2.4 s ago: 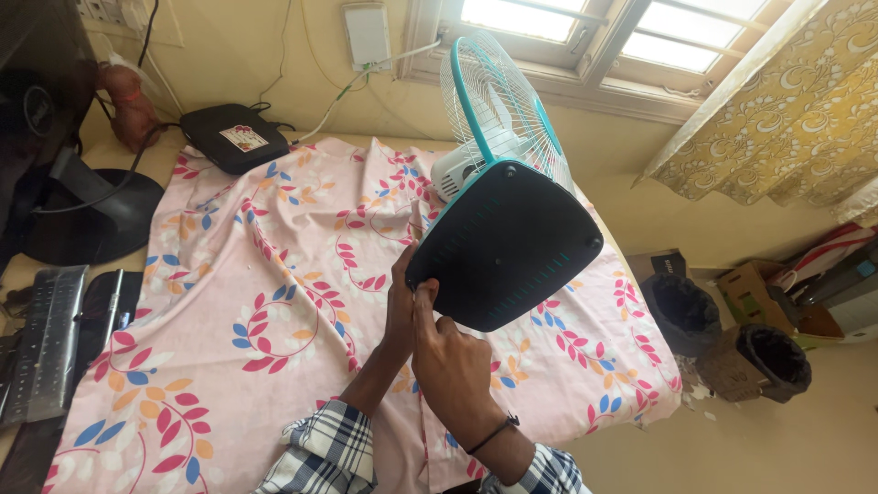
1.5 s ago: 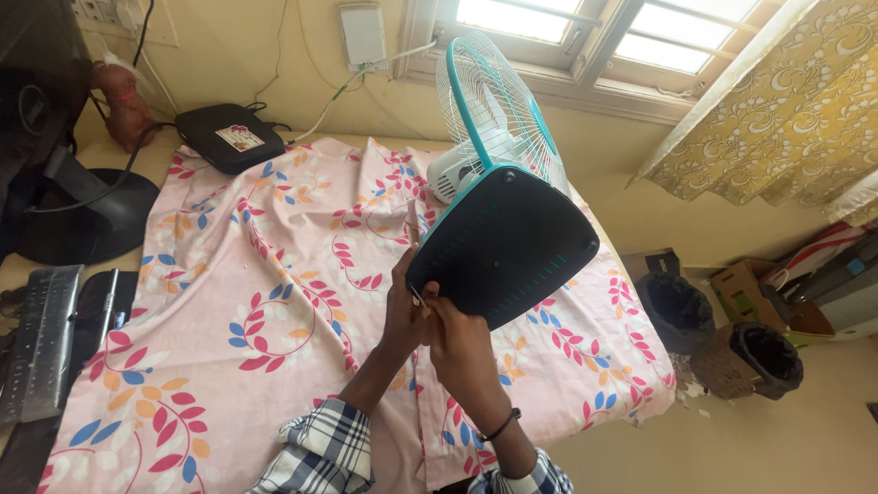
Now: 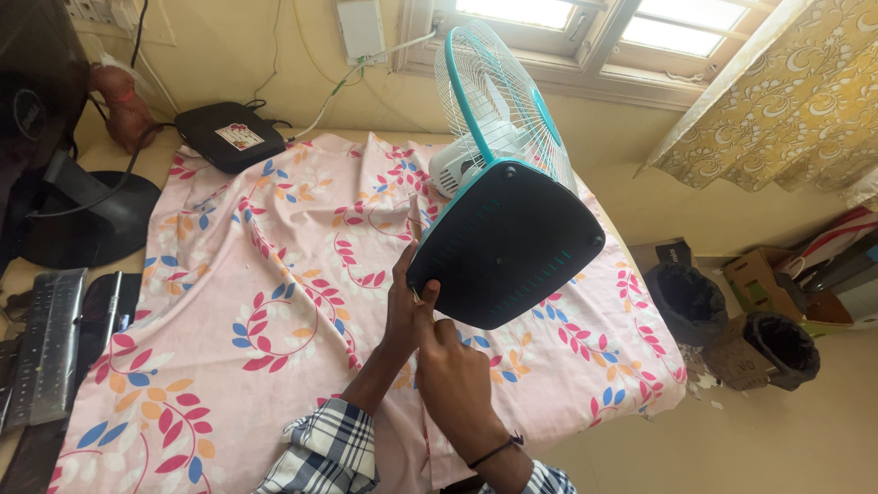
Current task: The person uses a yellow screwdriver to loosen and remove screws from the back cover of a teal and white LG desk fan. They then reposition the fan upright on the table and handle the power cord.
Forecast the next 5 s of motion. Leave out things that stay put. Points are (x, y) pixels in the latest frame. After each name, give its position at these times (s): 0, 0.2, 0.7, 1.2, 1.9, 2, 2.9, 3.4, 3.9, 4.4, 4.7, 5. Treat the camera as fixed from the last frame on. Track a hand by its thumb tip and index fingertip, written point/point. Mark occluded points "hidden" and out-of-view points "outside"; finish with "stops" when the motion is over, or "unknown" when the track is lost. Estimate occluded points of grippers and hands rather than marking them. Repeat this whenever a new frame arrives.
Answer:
right hand: (429, 350)/(425, 303) (428, 347)/(424, 302) (429, 320)/(418, 309) (441, 329)/(423, 323) (427, 342)/(424, 308) (428, 340)/(426, 307) (431, 327)/(420, 317) (438, 344)/(425, 325) (430, 341)/(425, 306) (425, 349)/(429, 294) (424, 326)/(414, 317) (438, 332)/(416, 321)

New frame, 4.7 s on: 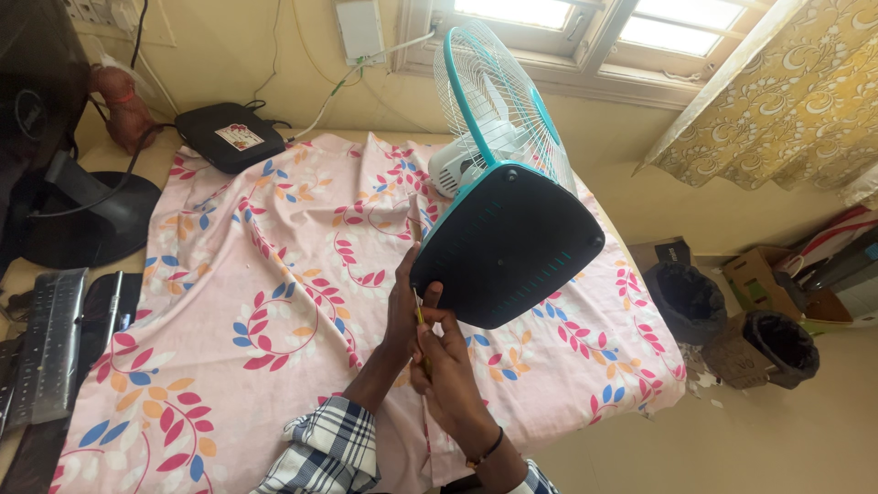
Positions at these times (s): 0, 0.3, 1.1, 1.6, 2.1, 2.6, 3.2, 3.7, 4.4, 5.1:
teal and white desk fan: (499, 181) (497, 183) (499, 181) (498, 183) (500, 185) (493, 179) (489, 175) (478, 182) (463, 184) (466, 190)
yellow screwdriver: (421, 327) (428, 338) (429, 316) (436, 324) (430, 333) (466, 357) (481, 357) (510, 325) (497, 308) (505, 308)
left hand: (443, 294)/(411, 247) (440, 288)/(411, 247) (439, 287)/(413, 248) (439, 300)/(411, 248) (442, 289)/(411, 248) (409, 273)/(391, 239) (380, 267)/(371, 238) (359, 261)/(348, 244) (317, 257)/(316, 243) (326, 268)/(298, 253)
right hand: (425, 326)/(414, 318) (439, 333)/(416, 322) (431, 343)/(431, 312) (430, 327)/(429, 316) (445, 333)/(425, 325) (476, 354)/(465, 350) (487, 365)/(481, 359) (511, 334)/(513, 315) (511, 321)/(511, 305) (521, 318)/(522, 304)

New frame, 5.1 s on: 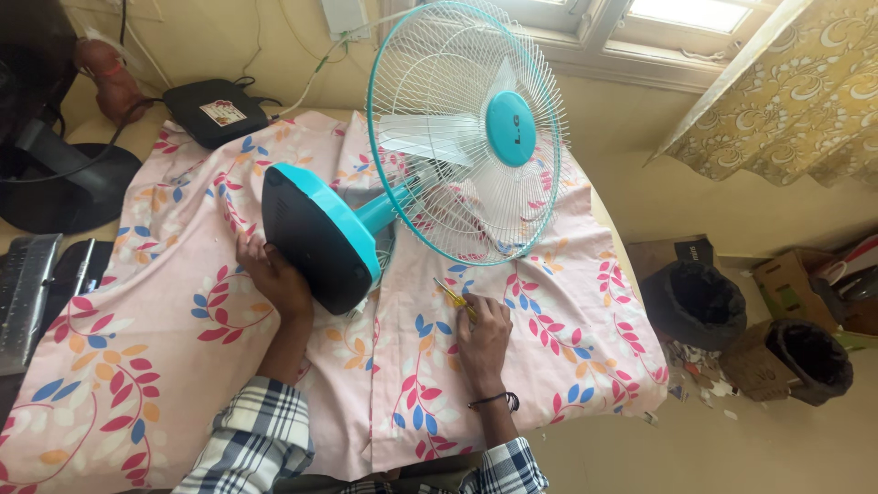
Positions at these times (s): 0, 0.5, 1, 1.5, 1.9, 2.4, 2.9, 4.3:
teal and white desk fan: (420, 176) (415, 173) (417, 175) (412, 164) (398, 158) (415, 159) (419, 153) (403, 158)
left hand: (266, 246)/(239, 229) (310, 291)/(276, 261) (381, 305)/(298, 263) (333, 261)/(268, 225) (320, 249)/(259, 216) (329, 256)/(260, 220) (314, 234)/(260, 191) (359, 284)/(359, 277)
right hand: (463, 310)/(466, 296) (471, 302)/(479, 289) (539, 249)/(525, 251) (515, 234)/(484, 247) (522, 218)/(506, 221) (521, 216)/(500, 207) (506, 216)/(487, 204) (510, 213)/(490, 200)

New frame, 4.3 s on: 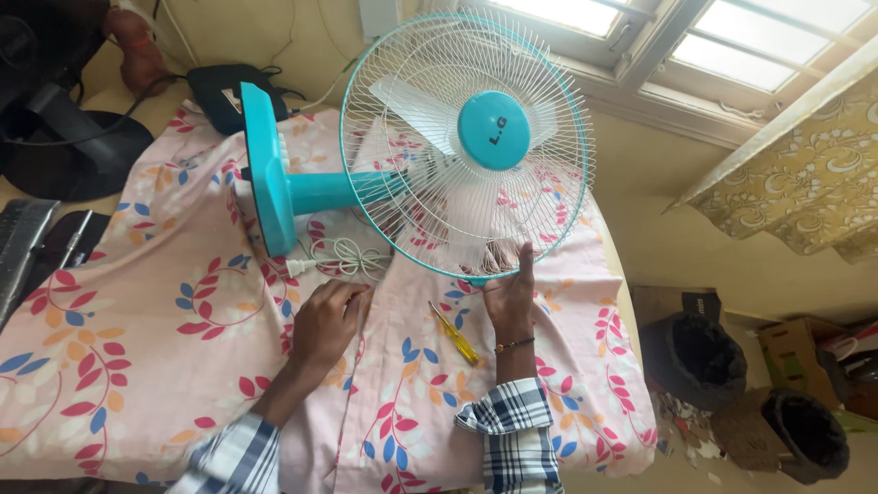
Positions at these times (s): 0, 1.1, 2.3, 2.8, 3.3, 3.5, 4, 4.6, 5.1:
white power cord with plug: (343, 258) (344, 258) (304, 278) (287, 285) (203, 299) (239, 290) (221, 262) (142, 242) (210, 250)
left hand: (360, 297)/(361, 289) (357, 272)/(353, 250) (295, 287)/(287, 271) (300, 292)/(288, 279) (257, 301)/(228, 295) (268, 302)/(248, 285) (250, 284)/(243, 265) (175, 246)/(163, 224) (229, 247)/(231, 237)
right hand: (528, 247)/(508, 228) (530, 252)/(513, 236) (528, 251)/(510, 237) (525, 248)/(506, 239) (526, 251)/(525, 236) (519, 254)/(527, 235) (520, 252)/(517, 239) (519, 252)/(521, 243) (514, 254)/(527, 250)

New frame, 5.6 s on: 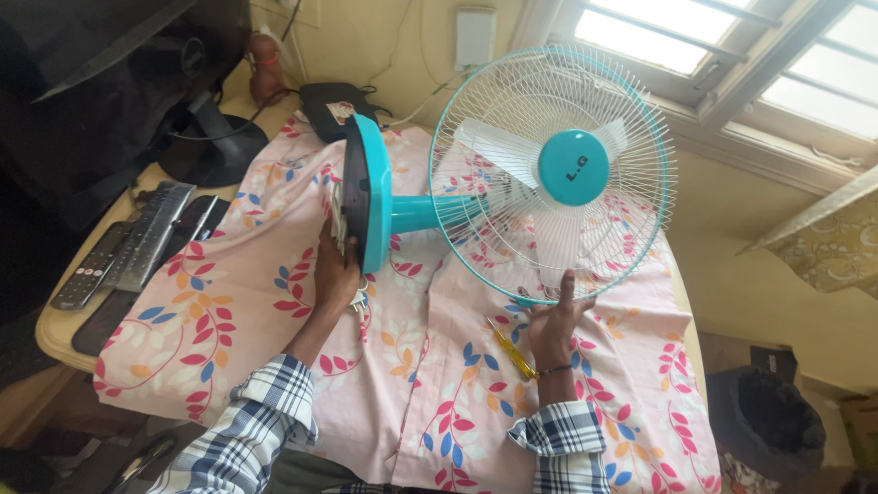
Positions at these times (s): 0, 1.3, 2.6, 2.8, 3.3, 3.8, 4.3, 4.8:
white power cord with plug: (339, 233) (333, 253) (384, 197) stops
left hand: (351, 235)/(330, 213) (370, 289)/(317, 245) (388, 265)/(341, 223) (390, 267)/(351, 226) (388, 262)/(352, 221) (379, 251)/(341, 209) (377, 269)/(335, 227) (386, 290)/(353, 245)
right hand: (568, 276)/(590, 281) (561, 285)/(567, 291) (557, 317)/(585, 318) (564, 305)/(565, 298) (553, 307)/(560, 302) (542, 305)/(547, 304) (524, 307)/(541, 311) (530, 315)/(557, 304)

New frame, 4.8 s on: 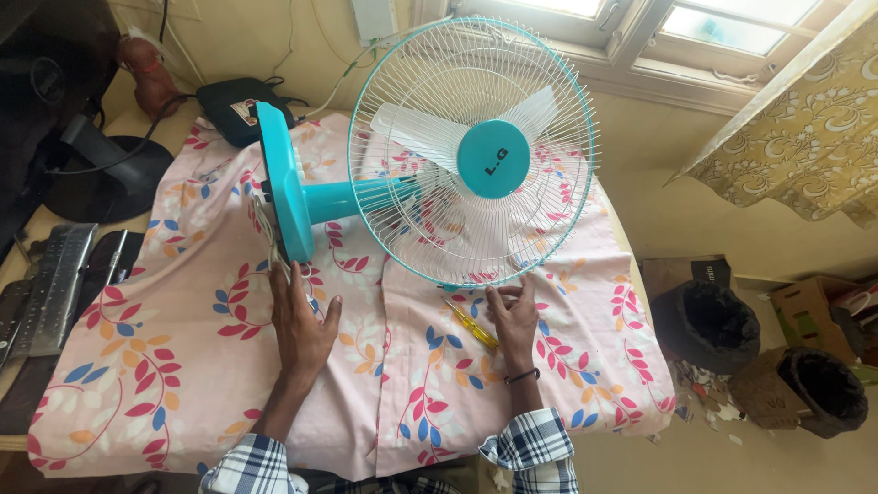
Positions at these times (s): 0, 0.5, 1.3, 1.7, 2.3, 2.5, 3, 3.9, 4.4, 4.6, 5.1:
left hand: (338, 300)/(291, 262) (365, 323)/(349, 288) (366, 238)/(363, 223) (378, 212)/(380, 176) (372, 204)/(366, 187) (374, 212)/(367, 190) (370, 236)/(366, 215) stops
right hand: (489, 291)/(514, 274) (492, 289)/(496, 292) (515, 287)/(533, 281) (518, 279)/(528, 257) (451, 261)/(450, 250) (449, 255)/(448, 250) (463, 239)/(468, 240) (405, 217)/(413, 211) (408, 226)/(408, 214) (409, 222)/(408, 213) (410, 227)/(416, 218)

